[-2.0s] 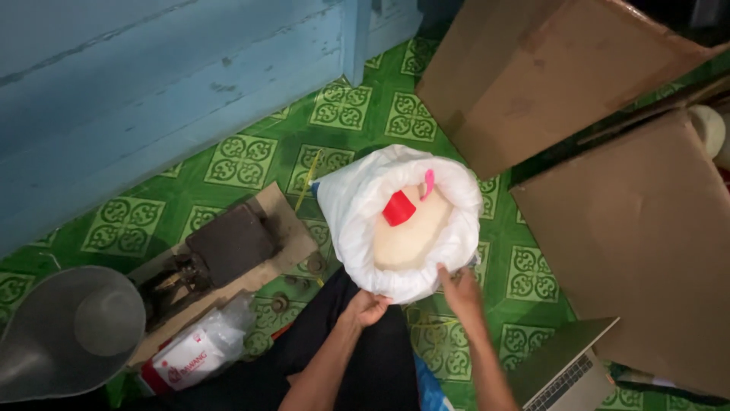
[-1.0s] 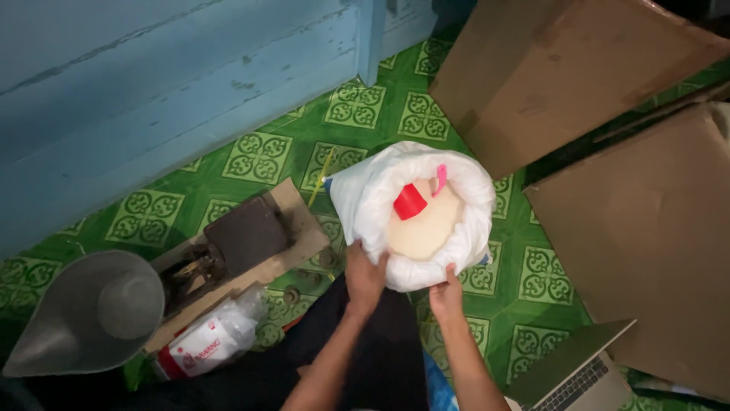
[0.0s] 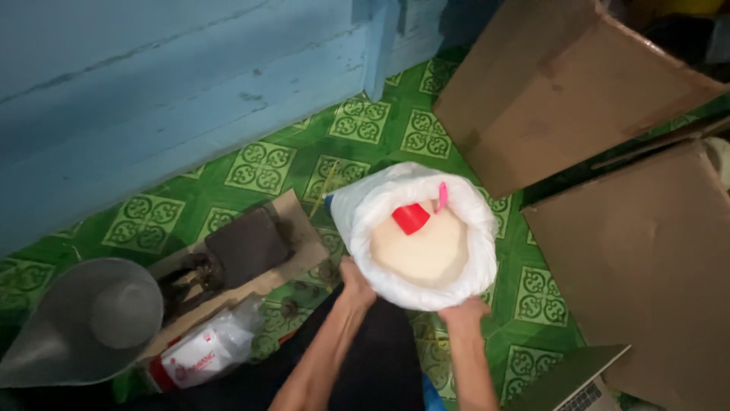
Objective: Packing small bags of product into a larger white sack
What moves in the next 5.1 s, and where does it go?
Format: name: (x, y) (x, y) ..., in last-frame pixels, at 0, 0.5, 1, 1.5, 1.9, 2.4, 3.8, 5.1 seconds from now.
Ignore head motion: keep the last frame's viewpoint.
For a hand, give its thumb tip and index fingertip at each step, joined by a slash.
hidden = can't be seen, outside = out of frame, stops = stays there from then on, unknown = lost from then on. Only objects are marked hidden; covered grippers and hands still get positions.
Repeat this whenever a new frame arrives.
left hand: (355, 244)/(372, 239) (352, 244)/(373, 238) (352, 250)/(367, 245) (355, 250)/(370, 252) (349, 238)/(358, 249) (370, 205)/(363, 191) (412, 185)/(409, 169) (408, 183)/(400, 161)
right hand: (464, 277)/(459, 264) (466, 292)/(464, 266) (420, 259)/(438, 240) (370, 211)/(357, 209) (358, 201)/(362, 199) (436, 173)/(438, 160) (451, 195)/(459, 188) (465, 196)/(484, 185)

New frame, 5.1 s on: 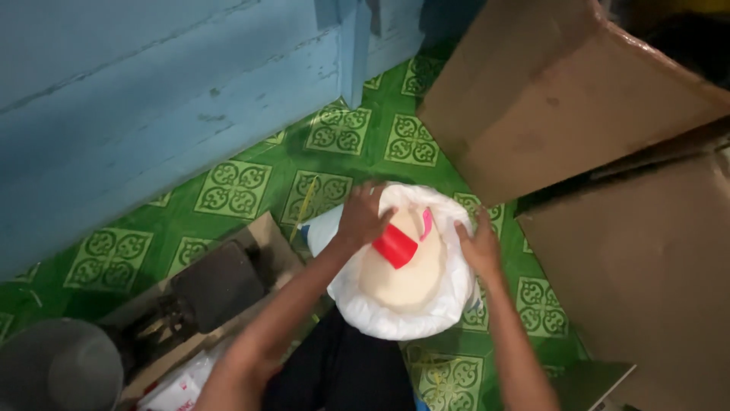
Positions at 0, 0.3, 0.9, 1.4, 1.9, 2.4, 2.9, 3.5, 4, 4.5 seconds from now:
pink plastic spoon: (427, 223) (427, 223) (427, 223) (427, 223) (427, 223) (428, 223) (432, 263) (418, 277) stops
left hand: (394, 210)/(384, 185) (369, 257)/(357, 211) (337, 241)/(330, 209) (369, 314)/(329, 274) (359, 326)/(315, 303) outside/(294, 406) outside/(292, 406) outside outside outside
right hand: (457, 221)/(477, 207) (447, 263)/(476, 243) (483, 285)/(499, 265) (408, 330)/(450, 297) (410, 333)/(448, 304) (430, 222)/(415, 208) (438, 270)/(424, 265) (395, 345)/(410, 311) (261, 399)/(255, 386) (240, 367)/(226, 355)

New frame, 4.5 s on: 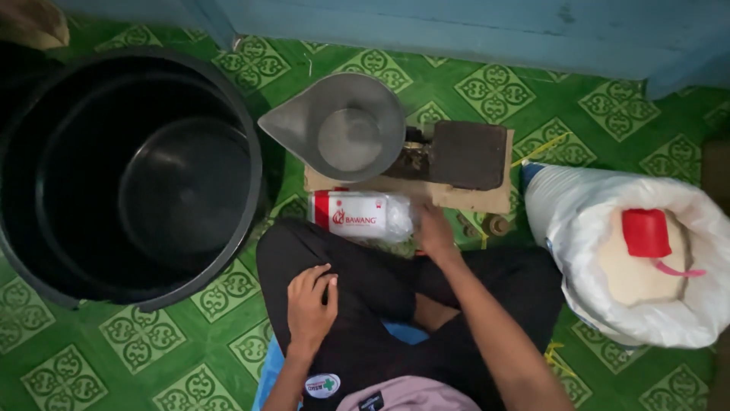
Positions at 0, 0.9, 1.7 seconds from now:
small clear plastic bag: hidden (412, 217) (467, 222)
left hand: (333, 280)/(335, 276) (333, 278)/(334, 274) (376, 284)/(372, 270)
right hand: (420, 225)/(415, 208) (420, 232)/(414, 222) (509, 224)/(506, 224)

